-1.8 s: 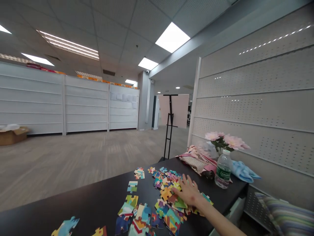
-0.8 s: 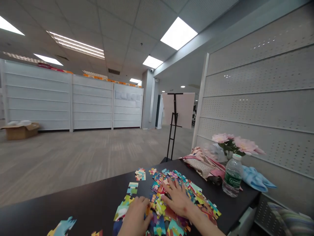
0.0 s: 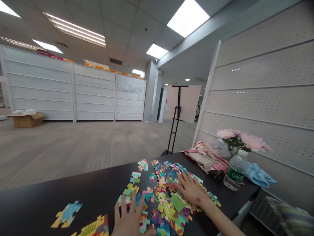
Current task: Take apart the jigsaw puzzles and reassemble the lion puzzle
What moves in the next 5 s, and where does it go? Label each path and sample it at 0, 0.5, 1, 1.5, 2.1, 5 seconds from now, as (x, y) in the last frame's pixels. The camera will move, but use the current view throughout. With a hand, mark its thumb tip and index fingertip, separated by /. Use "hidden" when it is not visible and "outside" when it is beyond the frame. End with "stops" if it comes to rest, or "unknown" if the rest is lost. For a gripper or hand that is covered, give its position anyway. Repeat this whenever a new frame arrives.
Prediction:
large green puzzle piece: (178, 203) (164, 215) (162, 215) (162, 215) (154, 220) hidden
left hand: (146, 221)/(145, 194) (156, 217)/(161, 198) (153, 213)/(155, 191) (148, 212)/(154, 193) (159, 229)/(157, 202) (145, 207)/(148, 203)
right hand: (175, 183)/(177, 173) (165, 200)/(161, 188) (192, 175)/(192, 173) (176, 187)/(177, 176) (158, 224)/(156, 197) unknown

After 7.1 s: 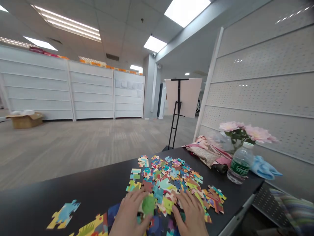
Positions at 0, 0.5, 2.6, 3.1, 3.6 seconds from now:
pile of loose colorful puzzle pieces: (171, 187) (170, 187) (161, 184) stops
large green puzzle piece: (149, 205) (159, 219) hidden hidden (159, 210)
left hand: (147, 212)/(149, 193) (158, 221)/(162, 210) unknown
right hand: (174, 207)/(173, 197) (170, 219)/(164, 199) (165, 146)/(166, 145) (178, 160)/(179, 160) (180, 174)/(177, 169)

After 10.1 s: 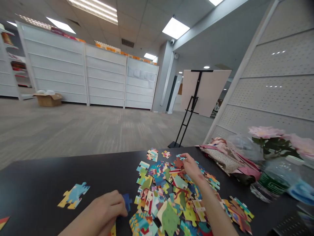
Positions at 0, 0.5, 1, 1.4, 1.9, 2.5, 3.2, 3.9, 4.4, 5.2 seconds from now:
teal patterned puzzle piece: (139, 223) (139, 223) (145, 229) (150, 234) outside (128, 187) (129, 200) (130, 210) hidden hidden
large green puzzle piece: (170, 218) (170, 218) (170, 218) (170, 218) (170, 218) (170, 218) (170, 218) (170, 218) (155, 204) (154, 200)
right hand: (183, 160)/(179, 157) (184, 161)/(178, 158) (185, 160)/(181, 155) (184, 161)/(180, 159) (180, 159)/(178, 155) (180, 158)/(177, 155) (145, 213)/(143, 195) (166, 209)/(160, 190) (150, 190)/(149, 188) (164, 179)/(153, 177)

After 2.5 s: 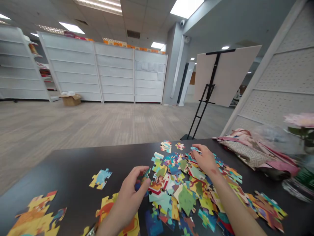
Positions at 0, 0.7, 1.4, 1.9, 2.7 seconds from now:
pile of loose colorful puzzle pieces: (194, 186) (196, 183) (200, 183) (196, 181) (196, 182)
teal patterned puzzle piece: (146, 174) (148, 186) (149, 194) hidden hidden
large green puzzle piece: (186, 199) (186, 199) (186, 199) (173, 192) (170, 188)
left hand: (148, 178)/(150, 170) (150, 194)/(155, 176) (148, 198)/(156, 189) (158, 199)/(160, 177) (146, 190)/(154, 175)
right hand: (195, 150)/(192, 147) (163, 199)/(160, 183) (183, 197)/(176, 179) (167, 178)/(166, 177) (180, 170)/(168, 167)

